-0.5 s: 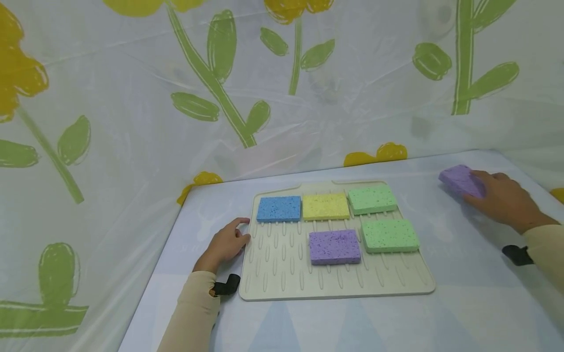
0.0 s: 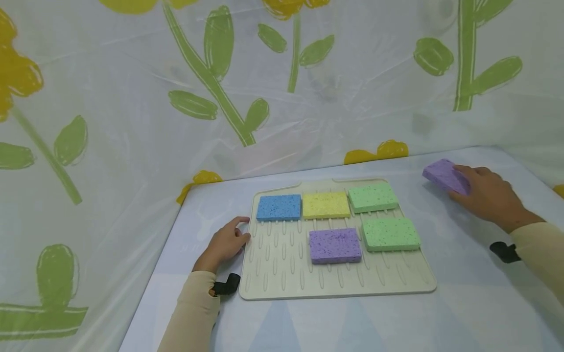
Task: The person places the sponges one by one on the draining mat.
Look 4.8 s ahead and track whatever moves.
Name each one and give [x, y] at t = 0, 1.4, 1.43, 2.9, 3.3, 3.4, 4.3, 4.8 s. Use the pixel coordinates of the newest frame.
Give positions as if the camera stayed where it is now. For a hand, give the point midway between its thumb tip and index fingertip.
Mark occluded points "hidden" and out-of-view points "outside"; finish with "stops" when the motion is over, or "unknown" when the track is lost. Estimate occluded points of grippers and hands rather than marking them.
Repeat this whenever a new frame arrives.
purple sponge: [447, 177] [394, 178] [393, 178] [349, 201] [341, 207] [339, 208] [315, 217] [307, 224]
right hand: [454, 181] [399, 187] [398, 187] [353, 210] [345, 216] [343, 217] [319, 228] [311, 233]

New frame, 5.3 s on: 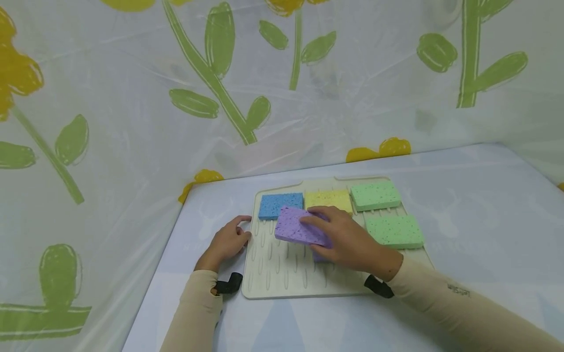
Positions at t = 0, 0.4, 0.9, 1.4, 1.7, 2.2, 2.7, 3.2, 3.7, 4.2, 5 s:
purple sponge: [301, 226] [292, 230] [284, 234] [279, 238] [281, 239] [283, 247] [284, 249] [283, 248] [282, 248] [282, 247] hidden
right hand: [304, 237] [295, 239] [286, 243] [280, 247] [282, 249] [284, 255] stops

